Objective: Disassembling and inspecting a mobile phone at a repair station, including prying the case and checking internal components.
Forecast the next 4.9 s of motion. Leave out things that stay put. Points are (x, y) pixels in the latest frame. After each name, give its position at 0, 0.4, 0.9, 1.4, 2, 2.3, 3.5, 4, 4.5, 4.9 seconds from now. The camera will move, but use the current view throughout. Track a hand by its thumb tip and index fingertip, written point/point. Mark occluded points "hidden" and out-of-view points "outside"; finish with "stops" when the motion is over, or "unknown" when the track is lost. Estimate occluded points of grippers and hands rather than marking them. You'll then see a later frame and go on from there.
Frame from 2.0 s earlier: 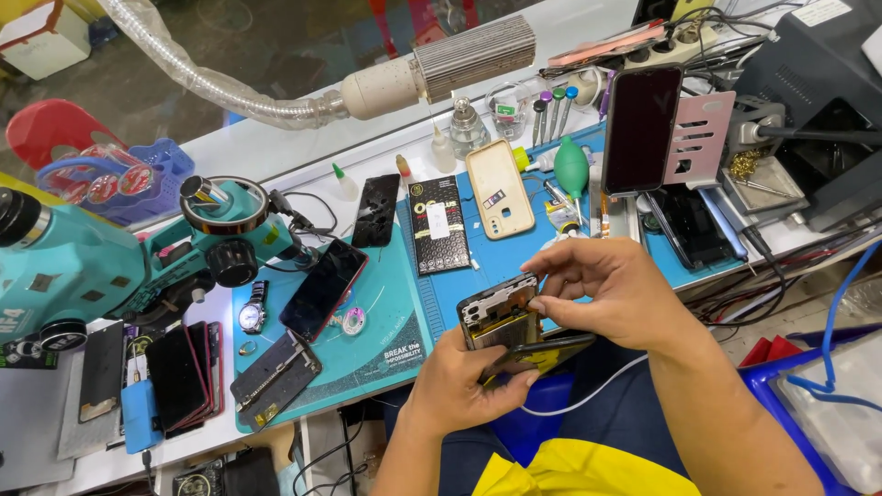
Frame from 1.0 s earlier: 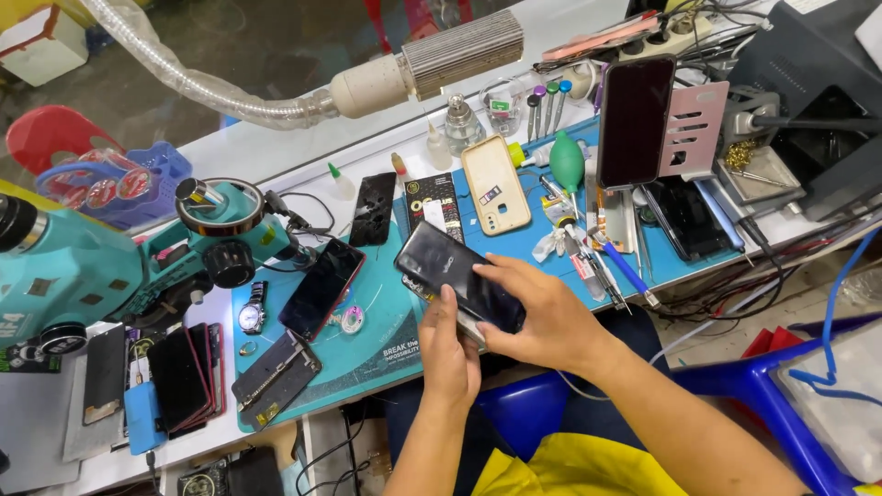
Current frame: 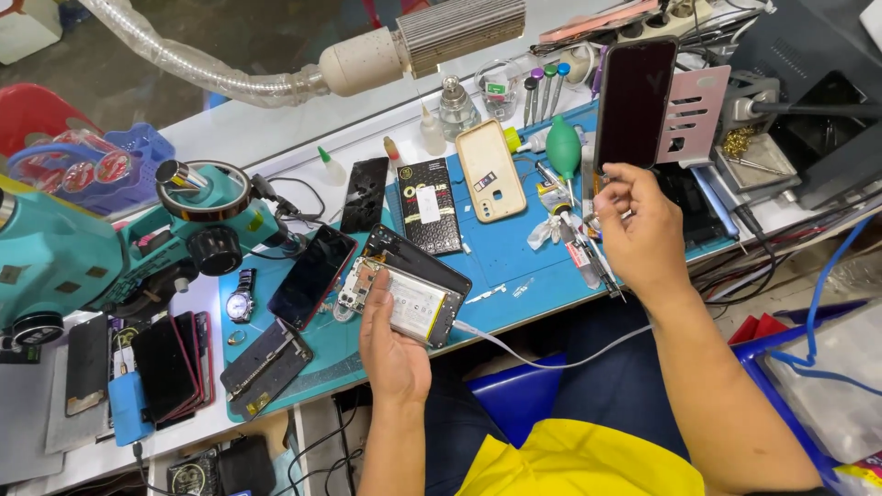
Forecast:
opened phone body with exposed battery: (401, 302) (405, 301) (421, 300) (441, 293) (457, 280) (465, 282) (470, 281) (456, 285) (430, 286) (437, 287)
dark phone back cover: (420, 265) (426, 262) (445, 268) (453, 251) (475, 227) (484, 222) (492, 229) (479, 229) (453, 249) (464, 248)
white charging cable: (544, 366) (537, 374) (547, 386) (565, 372) (567, 385) (563, 387) (552, 375) (563, 394) (562, 378) (566, 383)
small thin metal bracket: (485, 293) (480, 297) (497, 251) (472, 281) (466, 266) (462, 265) (469, 263) hidden hidden hidden
left hand: (388, 301)/(381, 273) (395, 299)/(390, 272) (426, 293)/(426, 275) (437, 276)/(447, 301) (451, 277)/(371, 263) (455, 281)/(414, 244) (442, 293)/(429, 258) (425, 291)/(420, 265) (396, 279)/(371, 267) (425, 279)/(374, 261)
right hand: (603, 199)/(608, 174) (500, 293)/(495, 300) (510, 249)/(507, 254) (486, 279)/(484, 269) (492, 251)/(489, 253) (485, 249)/(482, 254) (492, 238)/(496, 246) (465, 294)/(465, 255) (618, 246)/(622, 246) (602, 279)/(615, 285)

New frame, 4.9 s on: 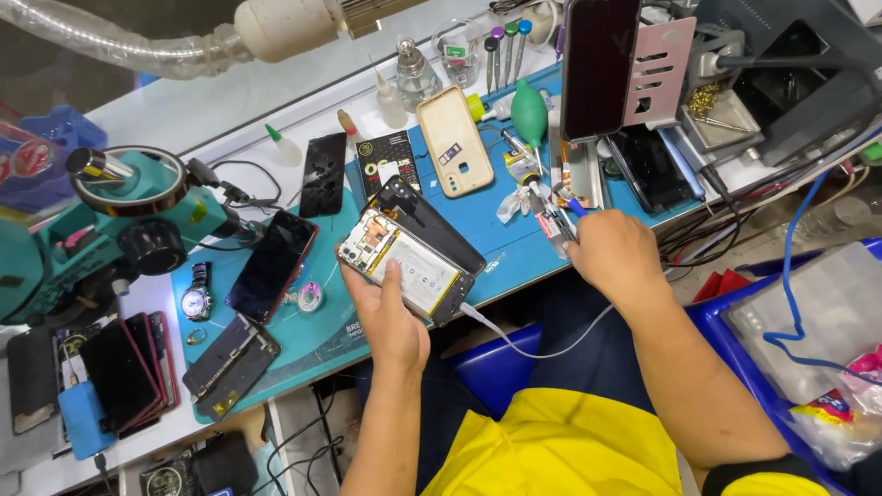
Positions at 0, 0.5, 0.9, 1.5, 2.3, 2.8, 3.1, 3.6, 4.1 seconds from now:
opened phone body with exposed battery: (405, 269) (410, 267) (390, 279) (389, 284) (421, 284) (420, 285) (430, 285) (432, 280) (425, 283)
dark phone back cover: (431, 226) (436, 228) (409, 235) (410, 243) (443, 246) (442, 247) (453, 248) stops
white charging cable: (542, 357) (541, 361) (534, 348) (529, 356) (542, 380) (542, 380) (551, 384) stops
silver screwdriver with red cap: (562, 220) (562, 220) (557, 220) (541, 204) (529, 206) (529, 210) (553, 201) (754, 192) hidden
left hand: (391, 261)/(337, 245) (397, 262)/(339, 245) (377, 274)/(321, 266) (378, 280)/(323, 279) (422, 271)/(410, 247) (427, 273)/(421, 251) stops
right hand: (575, 248)/(587, 253) (581, 231)/(589, 227) (574, 230)/(582, 229) (553, 229)/(562, 212) (523, 213)/(544, 185) (524, 218)/(536, 197) (540, 207)/(562, 191) (751, 190)/(756, 180) (628, 204)/(664, 172)

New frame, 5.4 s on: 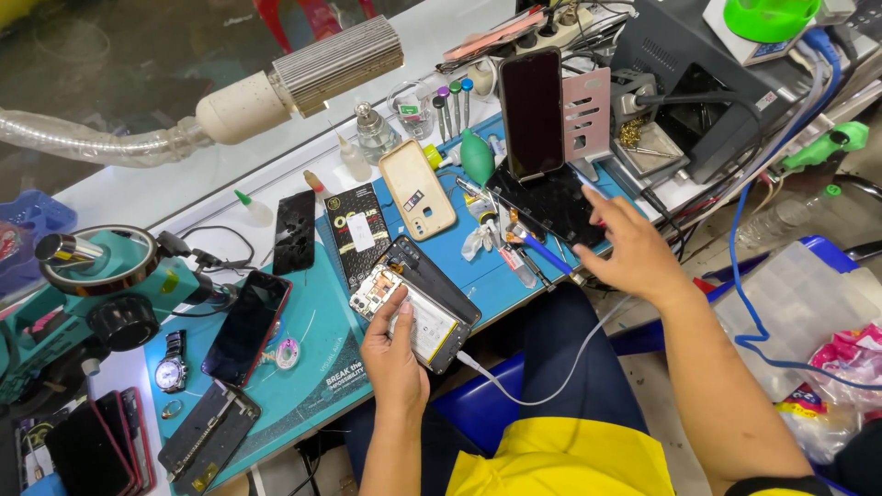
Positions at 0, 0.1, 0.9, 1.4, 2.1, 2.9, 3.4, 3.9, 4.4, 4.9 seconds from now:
opened phone body with exposed battery: (409, 318) (407, 318) (404, 318) (420, 310) (360, 337) (415, 315) (425, 307) (428, 309) (426, 308) (438, 308)
dark phone back cover: (433, 280) (432, 280) (429, 276) (443, 269) (374, 295) (439, 281) (446, 266) (451, 270) (452, 270) (449, 256)
white charging cable: (537, 404) (537, 404) (534, 402) (527, 404) (501, 399) (537, 416) (541, 414) (540, 416) (532, 414) (529, 423)
silver screwdriver with red cap: hidden (620, 223) (628, 186) (503, 269) (484, 254) (480, 258) (467, 276) (477, 270) (479, 267) (467, 272)
left hand: (407, 307)/(403, 291) (406, 308)/(402, 292) (397, 310)/(392, 290) (413, 307)/(334, 285) (355, 330)/(277, 321) (405, 303)/(406, 281) (416, 291)/(428, 289) (429, 291)/(440, 298) (439, 294)/(443, 295) (454, 303)/(417, 266)
right hand: (578, 249)/(583, 186) (614, 224)/(612, 181) (626, 185)/(633, 185) (490, 265)/(508, 269) (474, 252)/(483, 251) (482, 252)/(499, 249) (469, 269)/(485, 262) (475, 272)/(489, 255) (474, 264)/(489, 245) (456, 273)/(470, 259)

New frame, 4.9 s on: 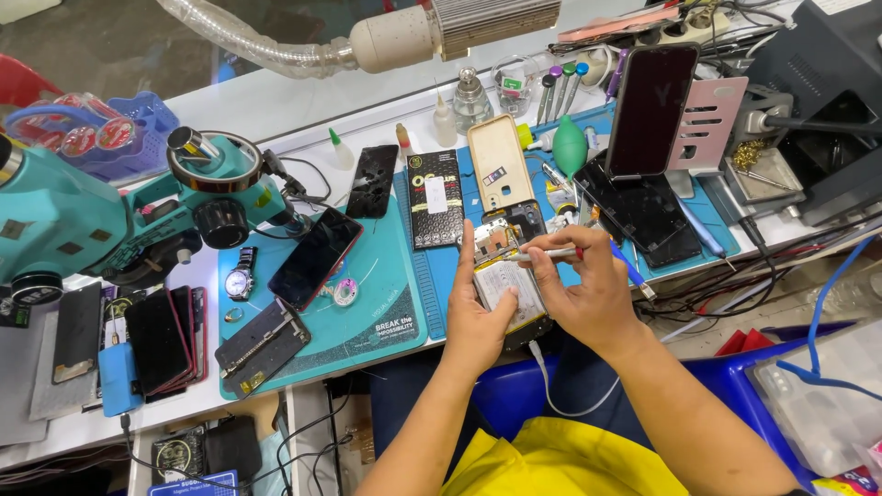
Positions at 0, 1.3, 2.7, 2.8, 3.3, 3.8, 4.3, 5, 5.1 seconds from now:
opened phone body with exposed battery: (506, 282) (515, 293) (421, 292) (425, 290) (448, 291) (452, 291) (491, 286) stops
dark phone back cover: (529, 234) (526, 228) (439, 253) (444, 251) (473, 256) (476, 256) (521, 259) (527, 267) (531, 269)
white charging cable: (573, 415) (577, 431) (549, 374) (552, 374) (567, 392) (568, 394) (584, 422) (558, 410) (560, 416)
silver screwdriver with red cap: (547, 254) (536, 244) (572, 234) (574, 233) (574, 228) (572, 232) (550, 248) stops
left hand: (524, 282)/(493, 237) (515, 300)/(473, 230) (416, 287)/(362, 253) (421, 286)/(370, 251) (451, 290)/(429, 251) (453, 287)/(437, 252) (476, 265)/(490, 259) (506, 283)/(507, 288) (509, 284)/(511, 289)
right hand: (535, 251)/(555, 241) (513, 251)/(521, 236) (564, 228)/(566, 224) (564, 229)/(567, 224) (564, 227)/(566, 223) (568, 220)/(570, 216) (562, 239)/(570, 229) (555, 238)/(566, 213) (555, 242)/(562, 208)

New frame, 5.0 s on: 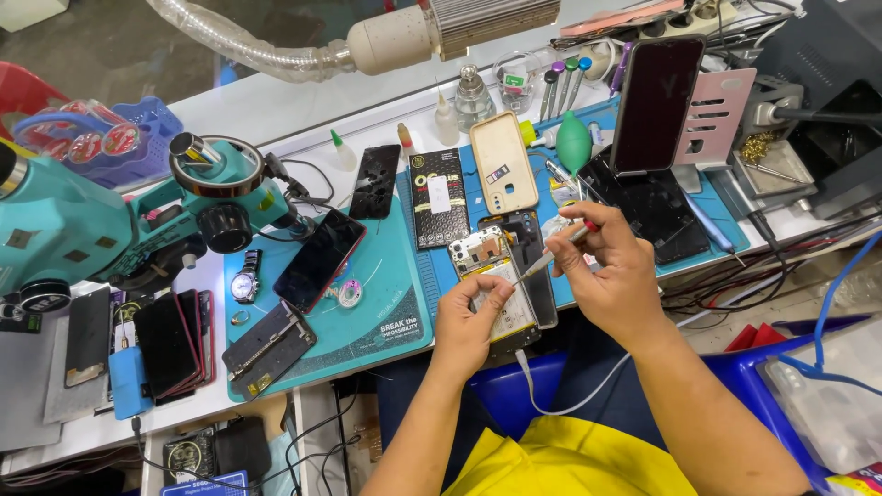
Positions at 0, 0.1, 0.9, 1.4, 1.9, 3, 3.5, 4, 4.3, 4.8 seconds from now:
opened phone body with exposed battery: (495, 289) (497, 290) (499, 289) (500, 290) (475, 279) (468, 284) (461, 284) (463, 279) (458, 279) (463, 270)
dark phone back cover: (531, 267) (534, 269) (536, 266) (538, 271) (504, 254) (496, 252) (497, 250) (498, 245) (497, 240) (486, 222)
white charging cable: (564, 412) (566, 418) (574, 421) (572, 422) (567, 396) (568, 386) (567, 380) (567, 375) stops
silver screwdriver with red cap: (551, 255) (554, 254) (556, 244) (545, 245) (557, 226) (541, 223) stops
left hand: (509, 283)/(510, 289) (512, 285)/(514, 289) (511, 290)/(477, 226) (512, 293)/(476, 229) (484, 279)/(438, 228) (448, 275)/(426, 233) (442, 279)/(429, 246) (447, 275)/(437, 242) (441, 275)/(435, 247) (454, 269)/(449, 242)
right hand: (558, 239)/(569, 213) (558, 243)/(564, 208) (555, 241)/(564, 217) (545, 242)/(538, 209) (558, 227)/(574, 189) (527, 260)/(526, 274) (532, 251)/(528, 269) (533, 250)/(528, 267) (536, 247)/(532, 263) (526, 234)/(522, 234)

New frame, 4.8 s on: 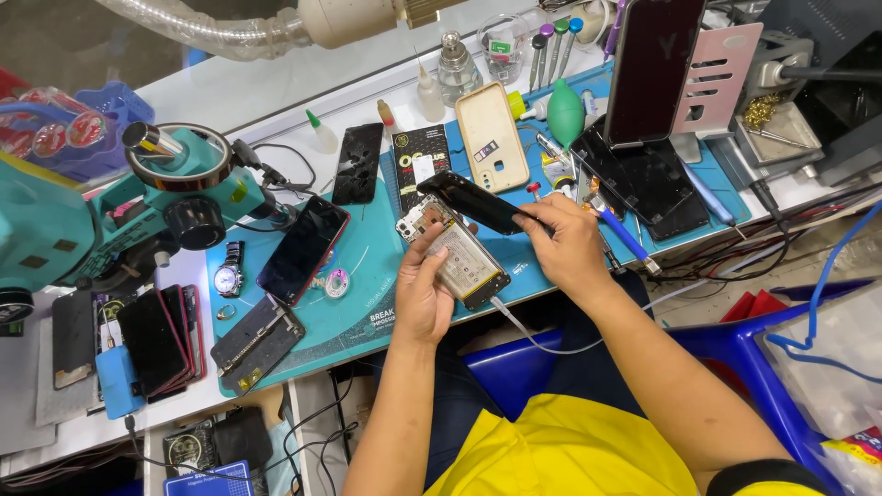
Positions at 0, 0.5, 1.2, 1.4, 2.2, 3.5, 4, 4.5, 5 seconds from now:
opened phone body with exposed battery: (453, 254) (453, 255) (443, 275) (462, 277) (486, 269) stops
dark phone back cover: (475, 203) (476, 218) (476, 253) (493, 254) (503, 220) (522, 238) (516, 241) stops
white charging cable: (566, 353) (565, 350) (554, 390) (561, 401) (571, 398) (581, 395) (573, 390) (572, 393) (568, 398)
silver screwdriver with red cap: (537, 197) (537, 197) (511, 213) (536, 191) (502, 251) (566, 249) (551, 234) (555, 234) (540, 239)
left hand: (444, 253)/(438, 225) (452, 256)/(445, 233) (453, 276)/(450, 253) (470, 274)/(469, 251) (500, 255)/(503, 255) (495, 251)/(498, 256) (476, 249)/(494, 252) (490, 282)/(506, 260) (489, 280)/(506, 259)
right hand: (518, 213)/(514, 214) (515, 230)/(507, 224) (510, 227)/(511, 227) (524, 207)/(525, 205) (504, 254)/(500, 263) (558, 237)/(604, 224) (548, 216)/(582, 209) (537, 220)/(578, 212) (520, 227)/(552, 220)

